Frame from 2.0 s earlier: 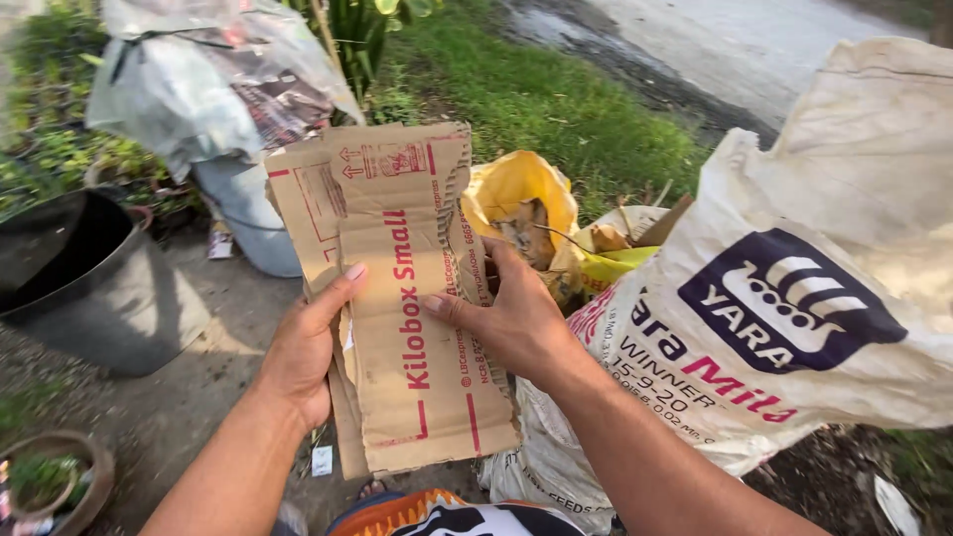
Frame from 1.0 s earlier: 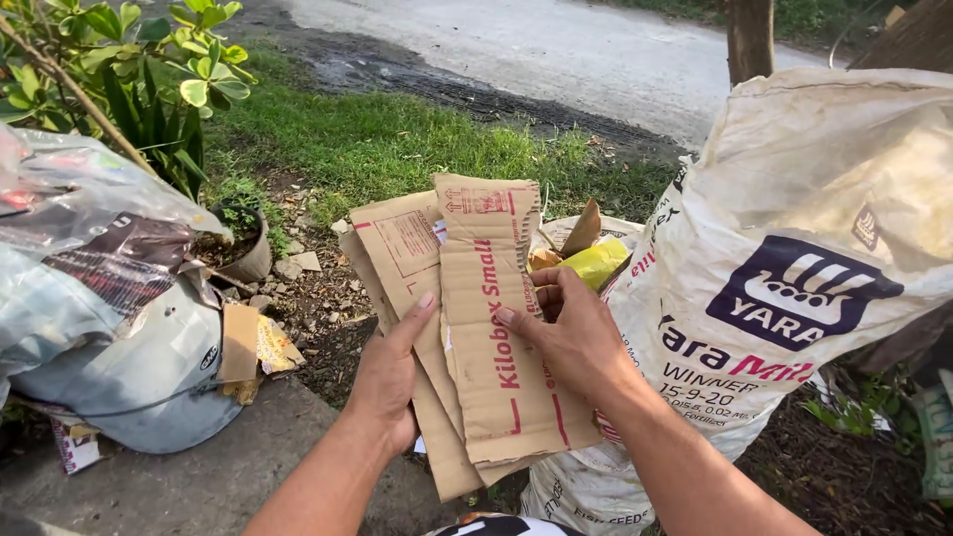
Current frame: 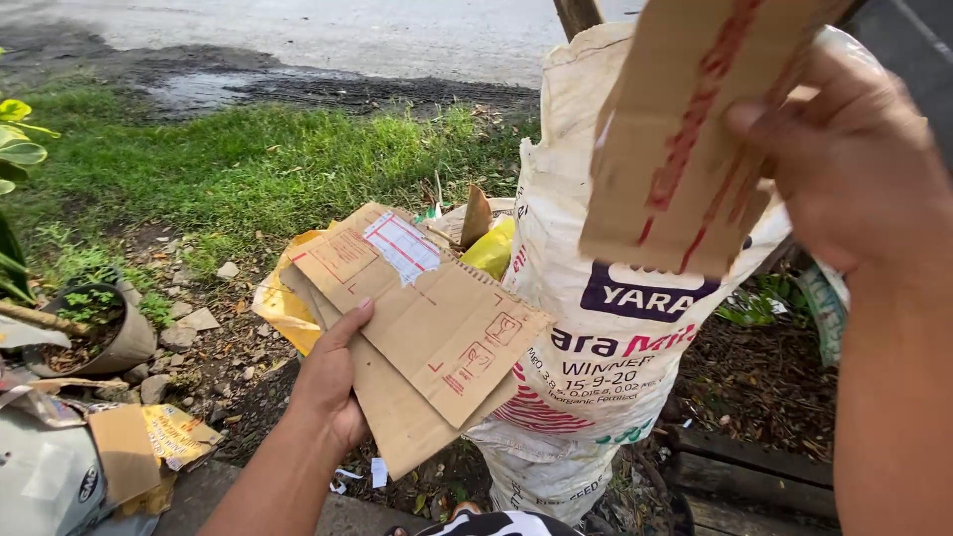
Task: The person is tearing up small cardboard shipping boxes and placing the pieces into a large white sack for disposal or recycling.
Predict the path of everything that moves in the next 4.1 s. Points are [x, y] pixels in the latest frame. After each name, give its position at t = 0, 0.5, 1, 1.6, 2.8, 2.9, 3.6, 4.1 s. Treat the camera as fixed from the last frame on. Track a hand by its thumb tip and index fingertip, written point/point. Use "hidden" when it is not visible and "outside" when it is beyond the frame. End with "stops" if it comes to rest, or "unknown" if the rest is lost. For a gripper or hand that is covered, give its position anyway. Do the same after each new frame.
stack of torn cardboard pieces: [405, 339] [411, 312] [421, 302] [464, 282] [390, 312] [381, 313] [410, 302] [405, 335]
cardboard strip printed Kilobox Small: [700, 119] [684, 176] hidden hidden hidden hidden hidden hidden
cardboard piece with white label: [420, 310] [433, 288] [444, 284] [487, 263] [694, 153] [673, 202] hidden hidden
cardboard piece with torn dark patch: hidden hidden hidden hidden [404, 313] [392, 310] [417, 298] [416, 332]
left hand: [370, 303]/[398, 306] [372, 269]/[405, 269] [382, 258]/[415, 258] [431, 238]/[456, 235] [374, 292]/[398, 285] [369, 294]/[390, 285] [391, 286]/[408, 277] [332, 302]/[390, 290]
right hand: [717, 139]/[698, 96] [737, 171]/[716, 160] [667, 217]/[660, 198] [510, 235]/[545, 212] [745, 183]/[731, 175] [730, 222]/[719, 212] [663, 175]/[654, 160] [438, 314]/[453, 232]

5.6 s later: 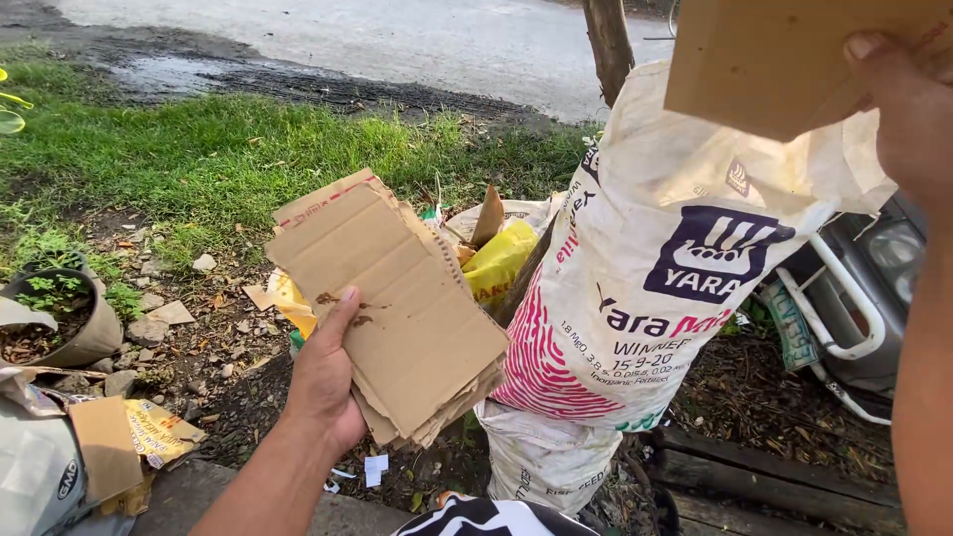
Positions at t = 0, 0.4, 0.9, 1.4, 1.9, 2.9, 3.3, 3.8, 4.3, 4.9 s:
stack of torn cardboard pieces: [387, 310] [411, 314] [477, 315] [494, 311] [503, 310] [510, 310] [515, 322] [525, 315] [547, 299] [538, 308]
cardboard piece with torn dark patch: [782, 60] [643, 188] [611, 186] hidden hidden hidden hidden hidden hidden hidden
cardboard piece with small brown stains: [390, 305] [412, 312] [483, 315] [497, 310] [506, 312] [551, 280] [600, 189] [656, 165] hidden hidden
cardboard piece with round red logo: hidden hidden hidden hidden hidden [454, 273] [536, 317] [541, 308] [564, 303] [557, 313]
left hand: [354, 294]/[381, 290] [375, 298]/[398, 292] [449, 303]/[456, 293] [464, 301]/[472, 292] [463, 301]/[474, 290] [492, 299]/[484, 279] [497, 305]/[478, 288] [499, 299]/[487, 285] [515, 289]/[506, 275] [514, 298]/[497, 280]
right hand: [836, 73]/[818, 49] [716, 195]/[717, 185] [651, 206]/[652, 183] [628, 226]/[620, 246] [624, 229]/[613, 239] [572, 273]/[574, 258] [637, 192]/[619, 197] [733, 169]/[722, 147] [637, 228]/[623, 222] [603, 266]/[597, 277]

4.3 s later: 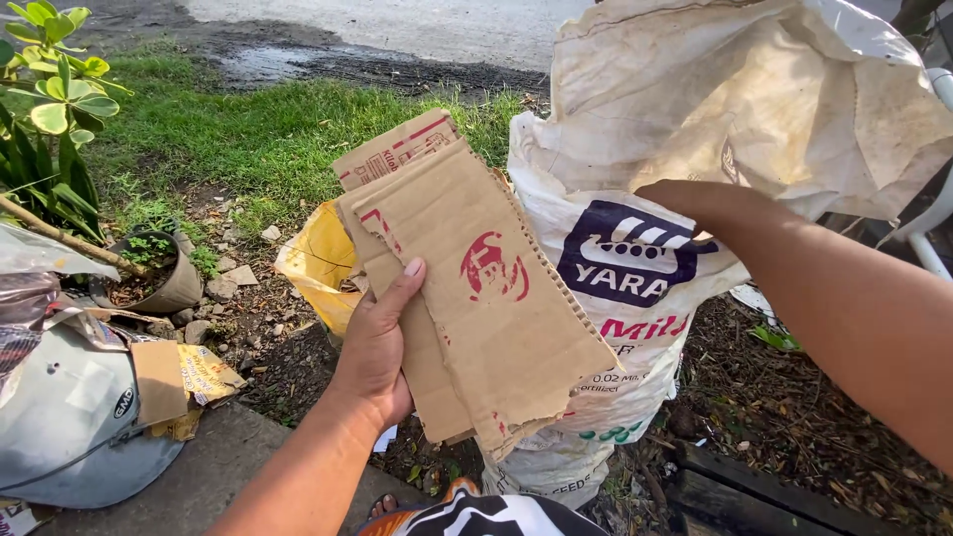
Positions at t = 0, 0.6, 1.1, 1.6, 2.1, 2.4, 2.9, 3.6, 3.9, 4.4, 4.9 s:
stack of torn cardboard pieces: [465, 283] [444, 291] [489, 270] [507, 249] [431, 270] [418, 274] [437, 268] [453, 282] [431, 289] stops
cardboard piece with round red logo: [484, 290] [465, 299] [511, 281] [645, 206] [643, 176] hidden hidden hidden hidden hidden hidden
cardboard piece with red crosshair mark: hidden hidden hidden [510, 261] [440, 287] [426, 293] [450, 287] [497, 255] [531, 215] [686, 155] hidden
left hand: [416, 267]/[431, 253] [403, 275]/[413, 256] [430, 248]/[456, 239] [486, 229]/[488, 207] [387, 259]/[404, 244] [363, 264]/[383, 247] [380, 256]/[407, 239] [390, 253]/[402, 229] [380, 256]/[393, 237] [362, 260]/[392, 252] [362, 263]/[387, 245]
right hand: [642, 220]/[634, 212] [612, 261]/[608, 272] [642, 167]/[641, 176] [663, 175]/[662, 146] [689, 173]/[674, 168] [648, 204]/[639, 207] [477, 239]/[512, 211] [528, 197]/[520, 195] [572, 159]/[566, 159] [744, 124]/[742, 108] [656, 205]/[636, 211]

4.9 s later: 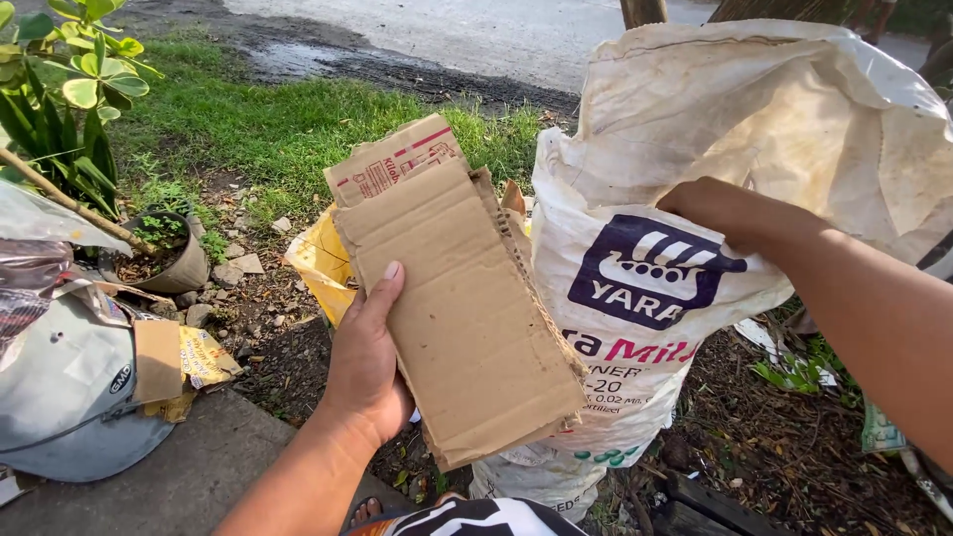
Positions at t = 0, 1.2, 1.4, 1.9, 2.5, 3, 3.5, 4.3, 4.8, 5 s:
stack of torn cardboard pieces: [454, 295] [455, 300] [464, 300] [459, 294] [522, 283] [477, 311] [421, 310] [446, 326] [423, 324] [426, 320]
plain creased cardboard piece: [459, 316] [459, 319] [469, 318] [471, 317] [534, 311] [515, 349] [554, 276] [631, 203] hidden hidden
cardboard piece with small red smudge: hidden hidden hidden hidden hidden hidden [432, 323] [455, 330] [429, 324] [434, 325]
left hand: [393, 268]/[414, 252] [399, 271]/[412, 255] [404, 272]/[416, 257] [405, 271]/[419, 256] [456, 252]/[481, 239] [429, 268]/[479, 261] [369, 273]/[414, 268] [376, 279]/[418, 276] [344, 284]/[386, 282] [347, 287]/[388, 277]
right hand: [672, 229]/[651, 234] [684, 190]/[691, 188] [651, 198]/[656, 195] [621, 205]/[623, 199] [628, 248]/[633, 250] [567, 293]/[574, 301] [604, 249]/[604, 249] [662, 207]/[658, 203] [621, 223]/[621, 218] [629, 210]/[629, 203]

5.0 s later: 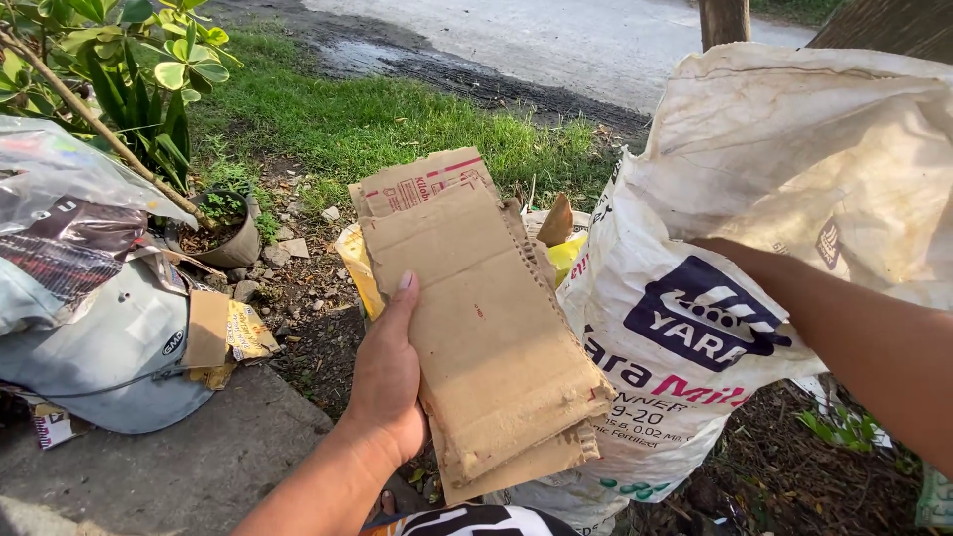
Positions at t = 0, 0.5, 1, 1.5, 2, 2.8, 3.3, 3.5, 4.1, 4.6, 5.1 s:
stack of torn cardboard pieces: [476, 322] [496, 295] [499, 301] [476, 305] [466, 299] [474, 314] [491, 323] [493, 325] [481, 320] [448, 273] [458, 302]
cardboard piece with small red smudge: [484, 328] [505, 302] [516, 318] [540, 285] [834, 114] hidden hidden hidden hidden hidden hidden
cardboard piece with red date stamp: hidden hidden hidden hidden [499, 316] [509, 329] [518, 336] [521, 342] [511, 343] [553, 308] [859, 96]
left hand: [406, 279]/[443, 273] [397, 242]/[477, 236] [403, 245]/[470, 235] [430, 260]/[467, 255] [416, 256]/[444, 252] [421, 271]/[453, 271] [432, 276]/[462, 277] [435, 277]/[463, 281] [437, 271]/[467, 274] [427, 259]/[457, 251] [409, 267]/[440, 263]
right hand: [687, 232]/[687, 225] [623, 217]/[635, 219] [537, 293]/[571, 252] [565, 253]/[558, 259] [896, 99]/[877, 94] [682, 228]/[677, 228] [668, 214]/[658, 214] [683, 212]/[670, 212] [729, 155]/[721, 157] [595, 286]/[592, 264] [907, 76]/[885, 48]

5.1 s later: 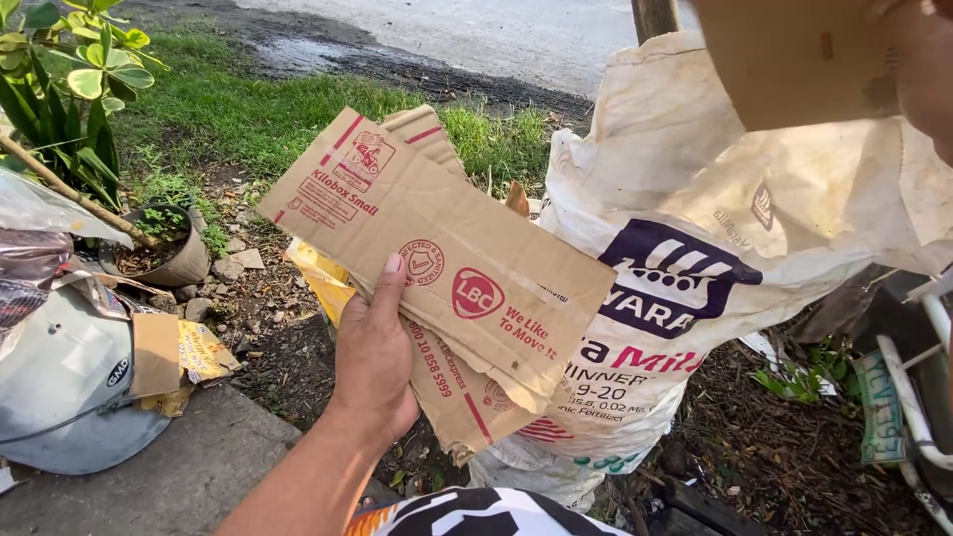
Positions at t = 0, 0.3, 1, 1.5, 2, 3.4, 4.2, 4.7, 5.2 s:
stack of torn cardboard pieces: [444, 290] [447, 295] [435, 298] [445, 290] [446, 289] [382, 254] [435, 286] [455, 306] [485, 289]
cardboard piece with red date stamp: [797, 60] [672, 171] hidden hidden hidden hidden hidden hidden hidden
cardboard strip with LBC logo: [439, 256] [442, 263] [431, 271] [439, 267] [444, 266] [723, 100] [663, 187] hidden hidden
left hand: [392, 260]/[422, 254] [394, 268]/[422, 262] [378, 271]/[413, 271] [384, 266]/[416, 260] [380, 266]/[424, 257] [340, 226]/[376, 232] [389, 271]/[417, 263] [400, 290]/[427, 282] [421, 274]/[459, 266]
right hand: [836, 36]/[815, 13] [729, 155]/[728, 148] [647, 219]/[643, 213] [638, 226]/[633, 213] [686, 149]/[688, 144] [756, 136]/[782, 110] [726, 191]/[717, 179] [624, 247]/[621, 253] [670, 218]/[659, 230]

